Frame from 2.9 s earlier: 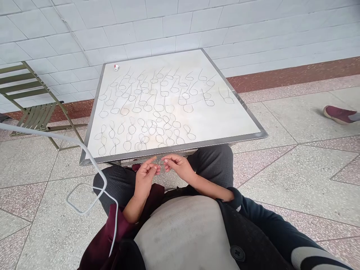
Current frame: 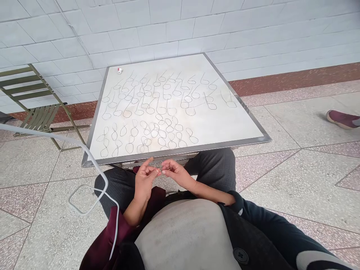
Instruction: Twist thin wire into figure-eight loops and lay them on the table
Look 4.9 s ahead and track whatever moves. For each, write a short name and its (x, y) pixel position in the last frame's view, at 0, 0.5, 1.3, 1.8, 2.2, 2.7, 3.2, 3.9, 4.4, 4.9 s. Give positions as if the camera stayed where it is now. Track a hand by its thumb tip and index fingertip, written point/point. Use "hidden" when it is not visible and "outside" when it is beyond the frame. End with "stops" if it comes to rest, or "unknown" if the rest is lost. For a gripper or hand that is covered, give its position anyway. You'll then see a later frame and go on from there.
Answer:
left hand: (159, 169)/(153, 158) (160, 170)/(154, 158) (157, 167)/(151, 157) (156, 167)/(149, 156) (158, 168)/(150, 157) (160, 169)/(152, 157) (163, 171)/(155, 158) (166, 175)/(159, 159) (165, 173)/(158, 159) (161, 170)/(153, 158)
right hand: (162, 172)/(161, 166) (161, 173)/(163, 174) (161, 172)/(160, 172) (160, 173)/(157, 173) (162, 173)/(158, 174) (164, 168)/(161, 170) stops

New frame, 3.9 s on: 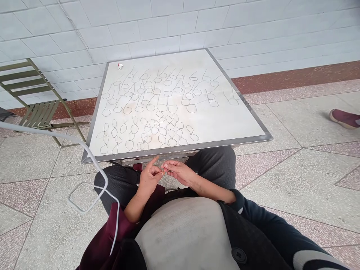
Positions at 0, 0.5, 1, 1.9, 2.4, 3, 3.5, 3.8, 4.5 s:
thin wire loop: (162, 169) (161, 169) (160, 168) (163, 165) (178, 143) (196, 110) (181, 111) (182, 111) (183, 116)
left hand: (166, 172)/(159, 157) (164, 171)/(158, 157) (161, 168)/(153, 155) (161, 169)/(166, 164) (154, 167)/(154, 161) (153, 166)/(152, 161) stops
right hand: (165, 165)/(163, 166) (165, 164)/(161, 166) (162, 170)/(161, 168) (162, 163)/(162, 165) (179, 145)/(179, 147) (199, 110)/(199, 112) (183, 110)/(182, 112) (185, 111)/(183, 111) (186, 117)/(185, 118)

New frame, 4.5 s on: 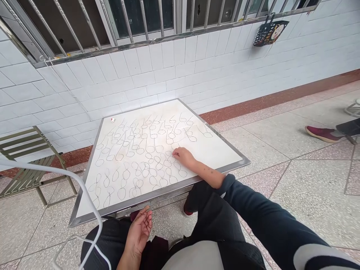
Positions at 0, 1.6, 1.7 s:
left hand: (148, 214)/(147, 208) (151, 258)/(152, 242) (147, 252)/(147, 238)
right hand: (175, 156)/(174, 157) (184, 152)/(183, 153) (186, 155)/(183, 156)

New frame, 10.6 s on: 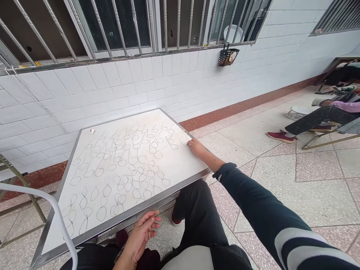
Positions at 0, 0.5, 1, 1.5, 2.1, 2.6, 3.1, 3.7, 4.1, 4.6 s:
thin wire loop: (186, 140) (167, 175) (140, 222) (142, 222) (144, 223) (142, 224) (142, 223) (145, 224) stops
left hand: (156, 215)/(158, 213) (151, 210)/(151, 203) (146, 219)/(144, 208) (146, 218)/(141, 206) (150, 220)/(143, 205) (149, 221)/(141, 206) (149, 220)/(143, 206) (156, 224)/(147, 205) (157, 224)/(150, 206) (156, 224)/(150, 207)
right hand: (190, 146)/(188, 146) (174, 176)/(172, 177) (153, 217)/(151, 218) (151, 220)/(152, 220) (159, 205)/(155, 206) (159, 206)/(156, 206) (159, 209)/(154, 208) (158, 213)/(148, 209) (161, 218)/(152, 226) (160, 218)/(151, 225)

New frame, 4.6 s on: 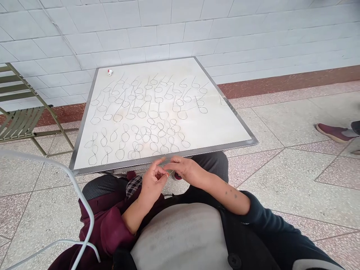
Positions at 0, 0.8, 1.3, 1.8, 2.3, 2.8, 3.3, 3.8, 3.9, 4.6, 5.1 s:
thin wire loop: (168, 171) (167, 171) (165, 168) (162, 167) (163, 169) (164, 168) (165, 167) (164, 167) (164, 167) (162, 164) (164, 162)
left hand: (169, 174)/(165, 160) (169, 173)/(164, 160) (167, 173)/(163, 159) (165, 171)/(160, 158) (165, 171)/(160, 158) (168, 173)/(164, 159) (168, 171)/(164, 159) (166, 170)/(163, 160) (166, 170)/(164, 160) (165, 170)/(160, 158) (163, 169)/(157, 157)
right hand: (174, 170)/(165, 174) (172, 170)/(167, 175) (166, 166)/(166, 168) (162, 166)/(160, 165) (164, 164)/(164, 170) (164, 164)/(161, 170) (167, 162)/(164, 164) (168, 162)/(164, 162) (167, 163)/(164, 162) (170, 160)/(165, 161) (170, 163)/(171, 166)

